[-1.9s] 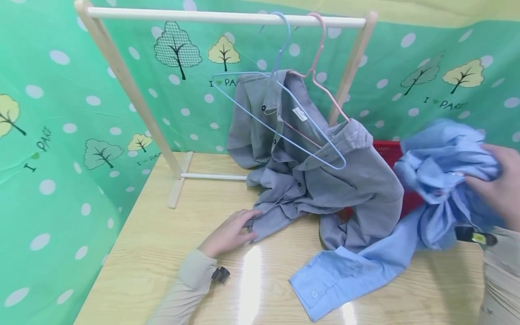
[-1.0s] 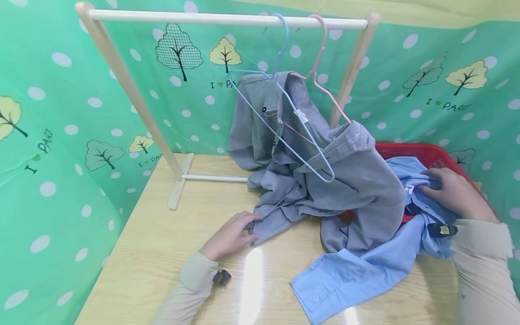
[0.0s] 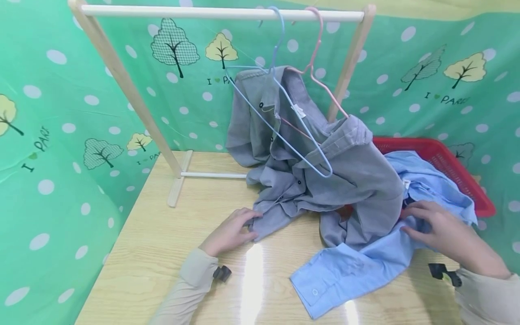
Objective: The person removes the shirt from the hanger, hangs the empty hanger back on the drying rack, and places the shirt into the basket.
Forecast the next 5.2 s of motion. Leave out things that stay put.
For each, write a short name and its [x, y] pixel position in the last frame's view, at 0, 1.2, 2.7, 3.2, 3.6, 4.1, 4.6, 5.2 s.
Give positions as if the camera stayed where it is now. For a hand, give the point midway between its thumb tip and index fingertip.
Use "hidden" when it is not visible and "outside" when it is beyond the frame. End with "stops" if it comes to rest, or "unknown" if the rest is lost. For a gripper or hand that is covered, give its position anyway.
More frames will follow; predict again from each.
light blue shirt: [416, 194] [418, 209] [443, 180] [419, 175] [418, 179] [417, 183] [410, 185] [433, 189]
left hand: [257, 226] [255, 227] [255, 227] [255, 227] [255, 227] [255, 228] [255, 223] [255, 204]
right hand: [404, 226] [361, 248] [468, 144] [394, 189] unknown

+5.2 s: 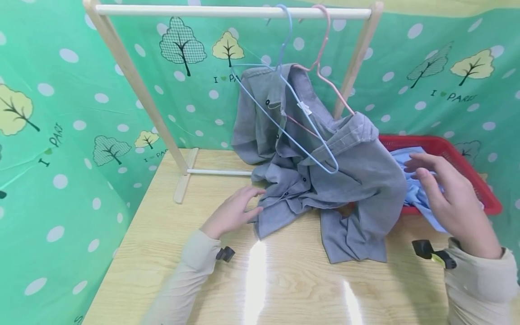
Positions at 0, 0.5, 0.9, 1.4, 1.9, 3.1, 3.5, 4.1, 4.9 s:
gray button-up shirt: [321, 162] [321, 162] [321, 162] [319, 163] [317, 164] [319, 163] [318, 165] [323, 163] [333, 171]
pink wire hanger: [318, 91] [318, 91] [318, 91] [314, 93] [313, 93] [313, 92] [313, 93] [326, 92] [344, 106]
blue wire hanger: [281, 99] [281, 99] [281, 99] [281, 99] [281, 99] [281, 100] [279, 100] [266, 96] [251, 97]
left hand: [261, 201] [270, 175] [281, 157] [295, 152] [291, 156] [282, 129] [282, 128] [265, 128] [251, 128]
right hand: [411, 165] [403, 164] [393, 162] [370, 160] [359, 151] [363, 154] [365, 154] [382, 152] [414, 172]

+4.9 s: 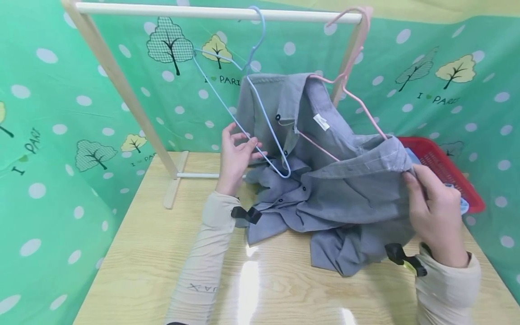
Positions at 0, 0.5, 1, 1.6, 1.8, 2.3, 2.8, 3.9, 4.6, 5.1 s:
gray button-up shirt: [325, 173] [327, 185] [325, 197] [321, 206] [320, 205] [311, 213] [303, 214] [296, 213] stops
pink wire hanger: [335, 108] [335, 127] [319, 154] [309, 175] [308, 179] [299, 195] [295, 196] [286, 199] [277, 195] [276, 194]
blue wire hanger: [242, 99] [240, 98] [239, 100] [239, 102] [240, 100] [258, 101] stops
left hand: [243, 130] [241, 130] [240, 131] [240, 132] [241, 132] [243, 137] [260, 185] [274, 185] [262, 178] [260, 175]
right hand: [405, 174] [407, 185] [391, 195] [378, 209] [378, 214] [367, 219] [360, 219] [344, 228] [368, 228] [365, 240]

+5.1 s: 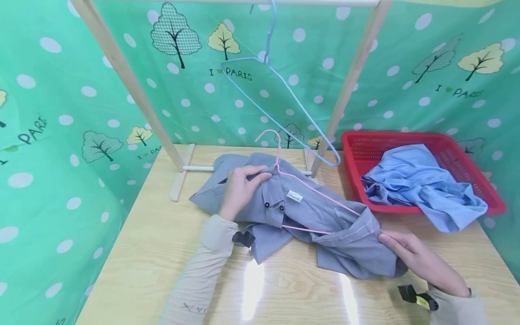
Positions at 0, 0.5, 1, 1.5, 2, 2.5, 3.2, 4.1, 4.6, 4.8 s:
gray button-up shirt: [301, 212] [298, 212] [295, 212] [294, 214] stops
pink wire hanger: [283, 190] [280, 189] [276, 189] [275, 192] [271, 189] [271, 189] [266, 187] [269, 190] [274, 193] [275, 195]
left hand: [267, 171] [264, 169] [259, 170] [259, 176] [254, 173] [253, 173] [248, 171] [252, 176] [256, 180] [259, 181]
right hand: [375, 241] [371, 242] [365, 247] [361, 223] [367, 236] [358, 250] [354, 253] [354, 242] [346, 224] [339, 219]

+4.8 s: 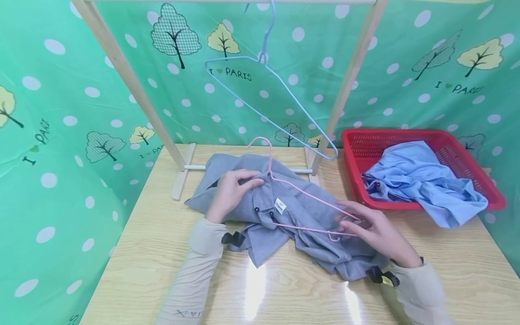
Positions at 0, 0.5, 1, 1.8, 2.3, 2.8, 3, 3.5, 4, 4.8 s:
pink wire hanger: [275, 193] [279, 196] [284, 196] [312, 197] [321, 201] [325, 202] [329, 204] [341, 205] [375, 197] [380, 171]
left hand: [260, 179] [263, 182] [257, 182] [246, 185] [239, 186] [234, 184] [234, 184] [233, 186] [231, 189] [231, 190]
right hand: [339, 216] [330, 218] [338, 216] [369, 219] [382, 223] [392, 226] [398, 228] [414, 228] [450, 225] [447, 211]

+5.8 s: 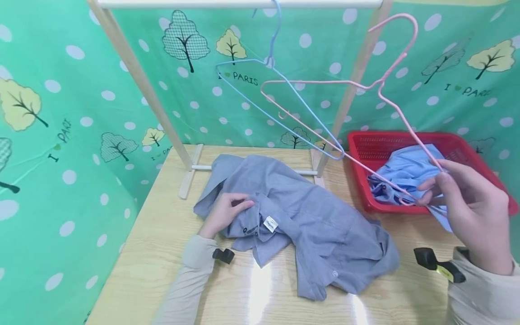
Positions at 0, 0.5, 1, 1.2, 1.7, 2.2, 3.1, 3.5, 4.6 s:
pink wire hanger: [370, 113] [365, 87] [349, 88] [341, 96] stops
right hand: [434, 172] [428, 139] [410, 129] [404, 134] [400, 148] [419, 173] [359, 235] [347, 228] [312, 216]

